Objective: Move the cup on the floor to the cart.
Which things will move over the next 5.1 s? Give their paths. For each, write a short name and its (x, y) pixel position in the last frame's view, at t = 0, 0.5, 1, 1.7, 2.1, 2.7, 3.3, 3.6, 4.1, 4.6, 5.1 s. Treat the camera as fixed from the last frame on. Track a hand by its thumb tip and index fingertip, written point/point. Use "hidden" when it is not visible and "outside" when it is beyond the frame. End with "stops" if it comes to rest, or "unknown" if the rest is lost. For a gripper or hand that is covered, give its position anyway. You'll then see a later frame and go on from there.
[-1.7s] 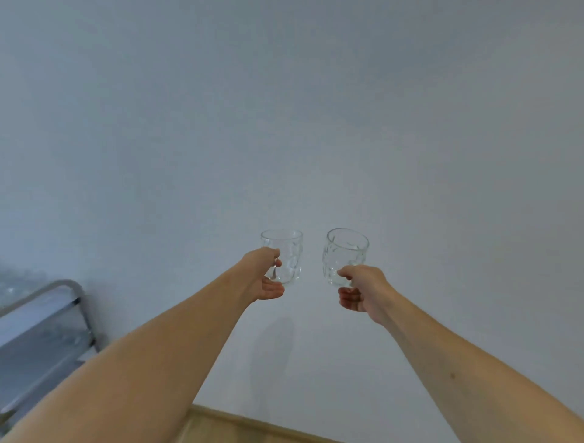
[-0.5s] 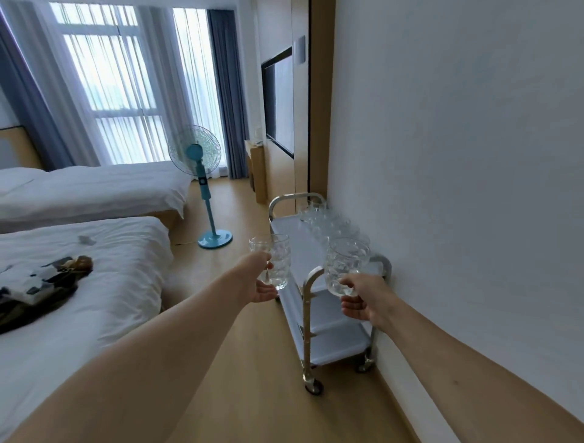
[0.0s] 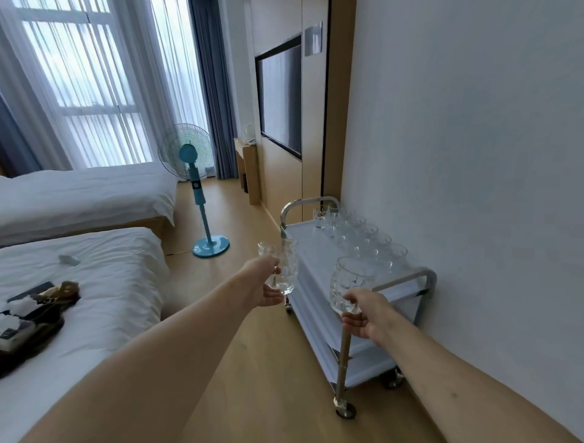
clear glass mug: (279, 265) (286, 246) (317, 231) (347, 244) (352, 253) (359, 254) (367, 253) (365, 247) stops
clear glass mug: (352, 284) (339, 263) (351, 247) (362, 254) (363, 263) (366, 267) (373, 264) (377, 261) (376, 259) (376, 254) (378, 255)
left hand: (278, 264)/(281, 277) (284, 243)/(285, 254) (316, 231)/(315, 239) (343, 253)/(341, 256) (343, 268)/(344, 269) (354, 270)/(351, 267) (361, 269)/(361, 269) (365, 262)/(356, 263) (358, 258)/(377, 246) (385, 252)/(401, 242) (395, 258)/(406, 247)
right hand: (345, 299)/(343, 303) (331, 275)/(331, 279) (344, 255)/(344, 262) (362, 268)/(352, 272) (358, 281)/(350, 281) (360, 287)/(354, 284) (368, 281)/(361, 282) (373, 277)/(365, 280) (369, 272)/(379, 276) (362, 259)/(388, 264) (366, 261)/(394, 264)

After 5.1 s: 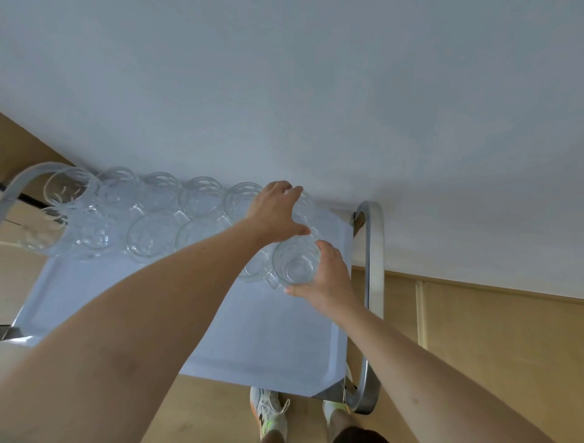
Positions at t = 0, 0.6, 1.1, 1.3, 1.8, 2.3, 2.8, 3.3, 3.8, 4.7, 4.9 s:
clear glass mug: (297, 261) (296, 259) (286, 288) hidden hidden hidden hidden hidden hidden hidden hidden
left hand: (308, 228)/(298, 185) (275, 221)/(279, 189) (388, 230)/(407, 176) (545, 307)/outside unknown
right hand: (283, 287)/(315, 240) (281, 290)/(317, 230) (372, 289)/(444, 235) (510, 380)/outside unknown

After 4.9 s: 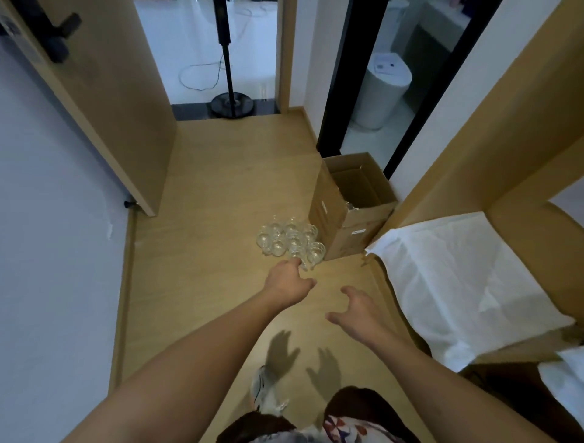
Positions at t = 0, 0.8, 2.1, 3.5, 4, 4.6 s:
clear glass mug: (297, 255) (297, 255) (297, 255) (228, 47) outside outside
clear glass mug: (315, 252) (315, 252) (315, 252) (285, 45) outside outside
left hand: (315, 278)/(298, 261) (315, 224)/(304, 225) (311, 261)/(309, 259) (245, 27)/(246, 38) outside outside
right hand: (324, 313)/(343, 288) (332, 239)/(341, 236) (309, 262)/(308, 261) (281, 39)/(284, 51) outside outside

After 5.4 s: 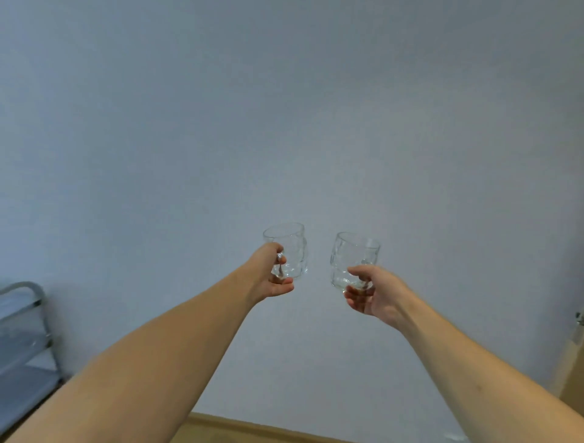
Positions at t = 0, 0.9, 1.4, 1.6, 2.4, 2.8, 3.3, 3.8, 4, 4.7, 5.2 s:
clear glass mug: (287, 250) outside outside outside outside outside outside outside outside outside outside
clear glass mug: (354, 261) (46, 264) outside outside outside outside outside outside outside outside outside
left hand: (284, 252)/(286, 261) outside outside outside outside outside outside outside outside outside outside
right hand: (345, 274)/(356, 279) (47, 278)/(63, 281) outside outside outside outside outside outside outside outside outside

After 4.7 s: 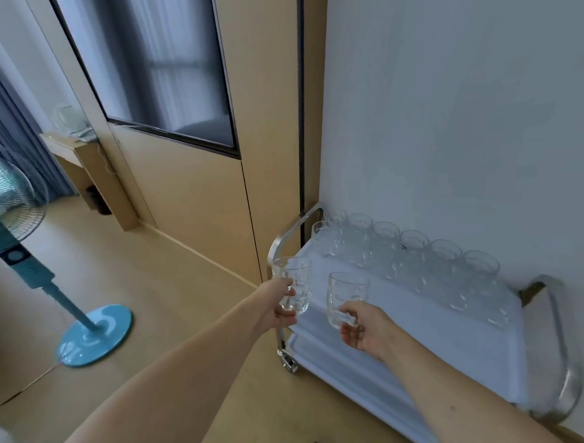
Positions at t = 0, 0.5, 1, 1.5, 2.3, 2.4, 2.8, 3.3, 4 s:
clear glass mug: (292, 283) (303, 268) (310, 260) (314, 264) (319, 260) (319, 260) (319, 260) (319, 260) hidden
clear glass mug: (348, 299) (344, 271) (342, 259) (342, 260) (346, 258) (345, 257) (346, 258) (346, 258) hidden
left hand: (292, 283)/(294, 295) (305, 267)/(307, 278) (308, 267)/(313, 273) (321, 271)/(305, 259) (332, 262)/(309, 259) (332, 263)/(308, 260) (324, 257)/(297, 244) (363, 206)/(357, 186) (511, 240)/(536, 210)
right hand: (336, 313)/(342, 315) (335, 288)/(340, 291) (333, 285)/(334, 282) (334, 275)/(346, 282) (338, 272)/(354, 270) (338, 273)/(354, 271) (336, 274)/(356, 271) (375, 230)/(397, 225) (505, 275)/outside

